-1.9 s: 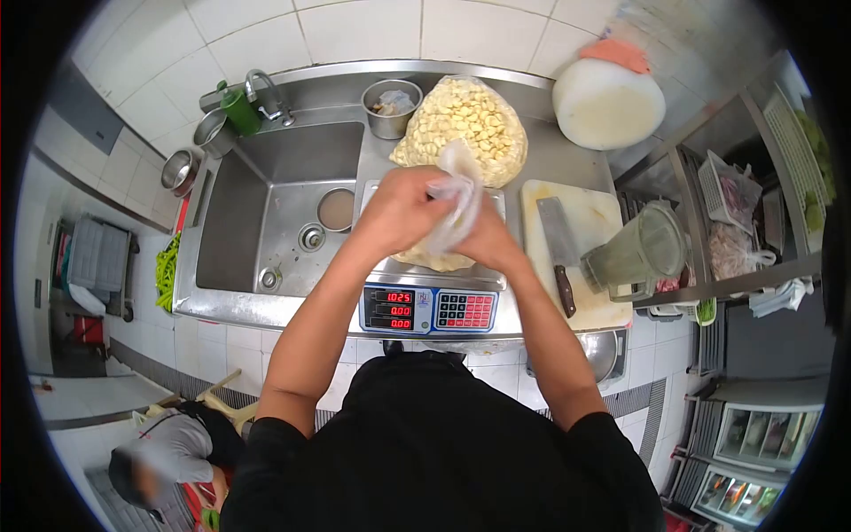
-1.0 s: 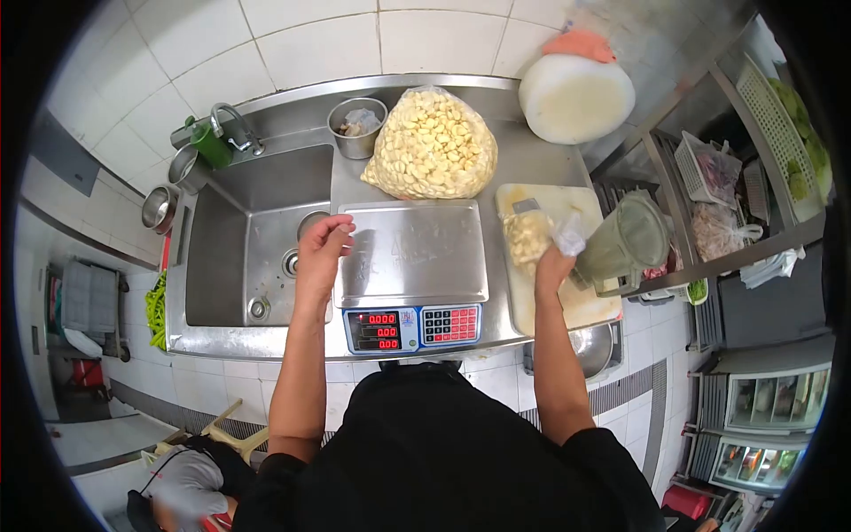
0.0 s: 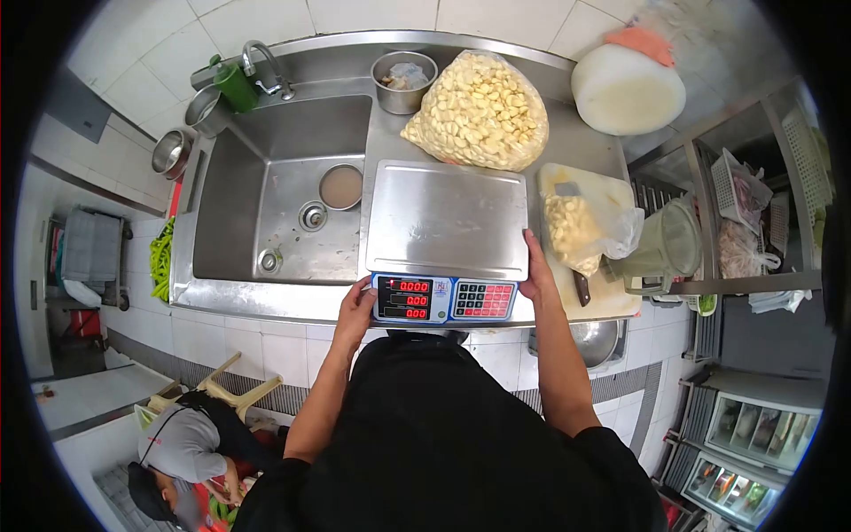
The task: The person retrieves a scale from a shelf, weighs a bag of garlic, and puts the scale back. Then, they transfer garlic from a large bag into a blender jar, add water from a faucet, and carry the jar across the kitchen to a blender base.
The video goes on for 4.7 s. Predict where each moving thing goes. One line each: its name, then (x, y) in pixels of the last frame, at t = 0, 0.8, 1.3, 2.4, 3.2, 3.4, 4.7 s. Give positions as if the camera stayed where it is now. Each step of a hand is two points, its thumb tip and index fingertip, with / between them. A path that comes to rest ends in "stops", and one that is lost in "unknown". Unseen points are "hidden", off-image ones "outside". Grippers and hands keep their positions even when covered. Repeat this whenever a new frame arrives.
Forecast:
digital weighing scale: (445, 242) (443, 243) (461, 333) hidden hidden hidden hidden
small clear bag of peeled garlic: (578, 233) (578, 233) (578, 233) (578, 233) (578, 233) (578, 233) (490, 269)
left hand: (374, 286)/(375, 274) (380, 276)/(370, 248) (344, 388)/(316, 314) unknown
right hand: (529, 227)/(507, 228) (530, 258)/(510, 250) (544, 323)/(549, 265) unknown

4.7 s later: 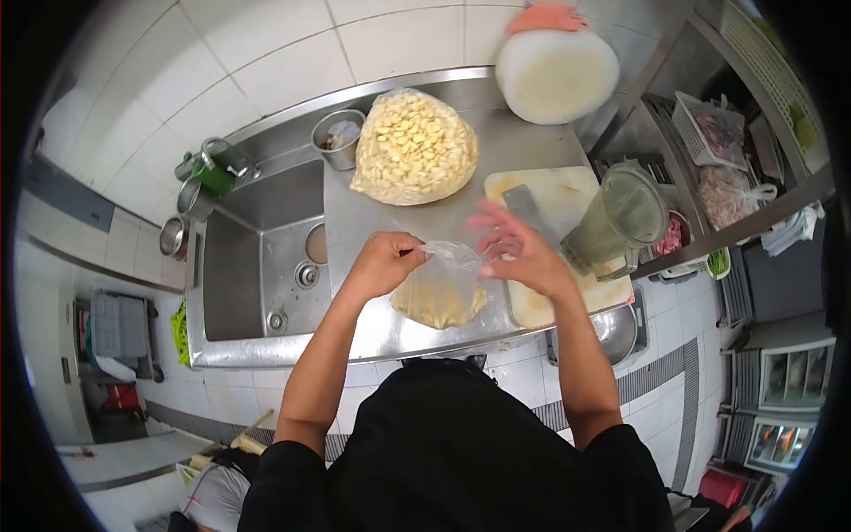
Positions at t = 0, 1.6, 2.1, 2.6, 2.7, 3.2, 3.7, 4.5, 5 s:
small clear bag of peeled garlic: (437, 291) (441, 219) (408, 268) (403, 284) (405, 285) (407, 284) (400, 287) (407, 288) (411, 287)
left hand: (426, 253)/(425, 256) (398, 211)/(409, 215) (390, 255)/(386, 264) (395, 297)/(392, 297) (399, 303)/(397, 297) (410, 306)/(404, 285) (411, 307)/(404, 289) (415, 318)/(414, 293) (406, 303)/(405, 284)
right hand: (473, 278)/(471, 236) (400, 231)/(392, 234) (392, 268)/(388, 279) (409, 279)/(414, 289) (409, 277)/(414, 286) (365, 172)/(377, 147) (391, 258)/(404, 254) (416, 290)/(420, 282) (411, 300)/(409, 298)

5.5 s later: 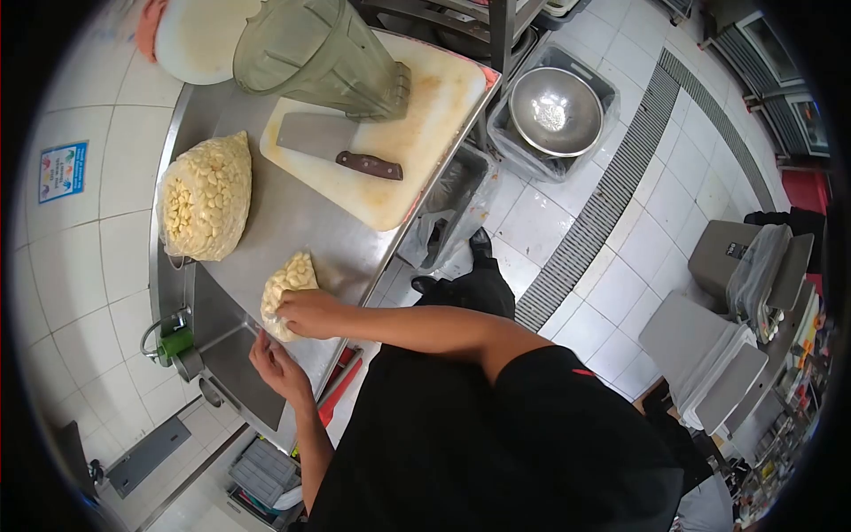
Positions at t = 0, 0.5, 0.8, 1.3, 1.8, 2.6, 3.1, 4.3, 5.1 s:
small clear bag of peeled garlic: (289, 291) (293, 298) (293, 298) (293, 298) (293, 298) (305, 298) (273, 409) (296, 453) (303, 493)
left hand: (276, 341)/(266, 327) (420, 292)/(422, 288) (431, 271)/(427, 269) (454, 246)/(449, 230) (490, 310)/(494, 297) (271, 309)/(269, 299) (261, 437)/(259, 410) (285, 489)/(288, 483) outside/(322, 526)
right hand: (292, 321)/(288, 315) (523, 278)/(517, 278) (537, 324)/(533, 327) (525, 334)/(522, 338) (508, 323)/(507, 325) (292, 296)/(305, 276) (239, 416)/(238, 400) (267, 461)/(284, 466) (291, 510)/(300, 507)

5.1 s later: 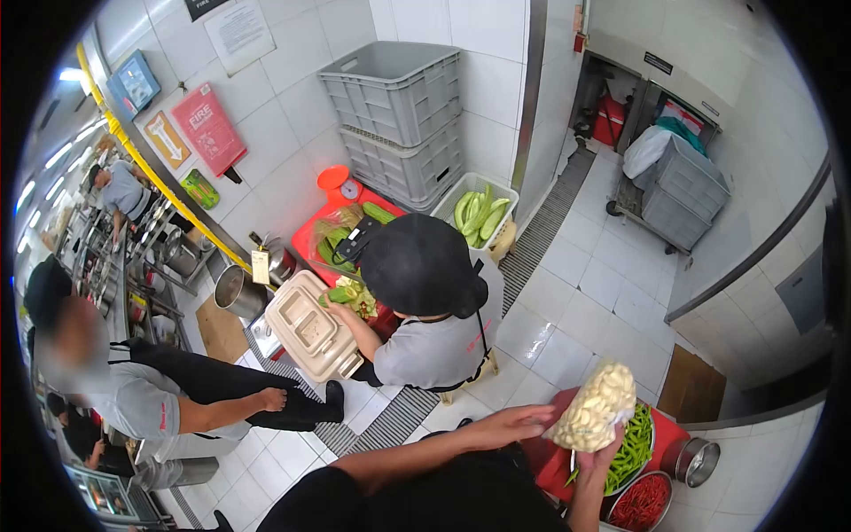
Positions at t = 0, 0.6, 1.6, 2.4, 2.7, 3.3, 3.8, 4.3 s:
small clear bag of peeled garlic: (593, 408) (552, 283) (402, 256) hidden hidden hidden hidden hidden
left hand: (537, 425)/(547, 402) (415, 482)/(410, 482) (470, 469)/(468, 472) outside outside outside unknown
right hand: (617, 416)/(604, 395) (563, 260)/(555, 261) (540, 342)/(538, 345) (312, 390)/(308, 381) (378, 427)/(375, 426) outside outside outside

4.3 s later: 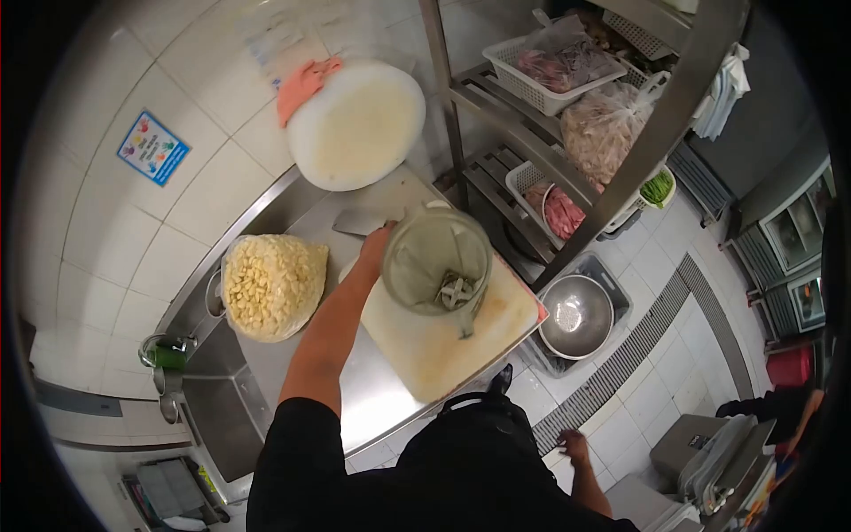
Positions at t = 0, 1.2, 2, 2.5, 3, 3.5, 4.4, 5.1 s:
large clear bag of peeled garlic: (273, 286) (272, 281) (284, 338) (291, 391) (298, 394) (308, 387) stops
cleaver with brown handle: (363, 225) (376, 198) stops
translucent green blender jar: (437, 266) (437, 266) (424, 306) (419, 313) stops
left hand: (399, 243)/(402, 228) (279, 321)/(271, 327) (312, 382)/(314, 393) (292, 428)/(288, 435) (236, 410)/(234, 404) (272, 383)/(256, 368) (286, 396)/(258, 379) (280, 382)/(266, 370)
right hand: (561, 431)/(560, 431) (504, 325)/(502, 314) (464, 336)/(465, 348) (294, 406)/(288, 376) (289, 364)/(284, 354) (289, 388)/(280, 359) (298, 403)/(285, 356) (303, 407)/(291, 363)

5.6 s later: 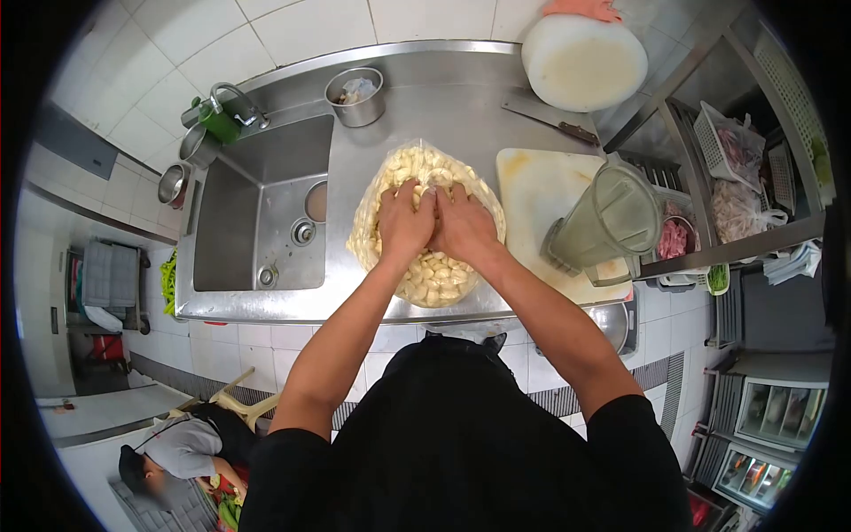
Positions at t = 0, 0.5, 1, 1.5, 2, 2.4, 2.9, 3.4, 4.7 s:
handful of peeled garlic cloves: (425, 202) (412, 207) (477, 172) (615, 204) (600, 232) stops
left hand: (429, 190)/(413, 177) (406, 168)/(415, 175) (491, 121)/(498, 123) (652, 178)/(644, 180) (603, 137)/(599, 139) (410, 221)/(411, 212) (364, 220)/(364, 199) (400, 373)/(402, 373) (451, 365)/(451, 362)
right hand: (427, 238)/(439, 182) (424, 223)/(422, 177) (506, 192)/(510, 135) (634, 213)/(651, 173) (660, 196)/(660, 192) (517, 279)/(517, 269) (537, 288)/(540, 289) (519, 392)/(521, 390) (540, 409)/(541, 409)

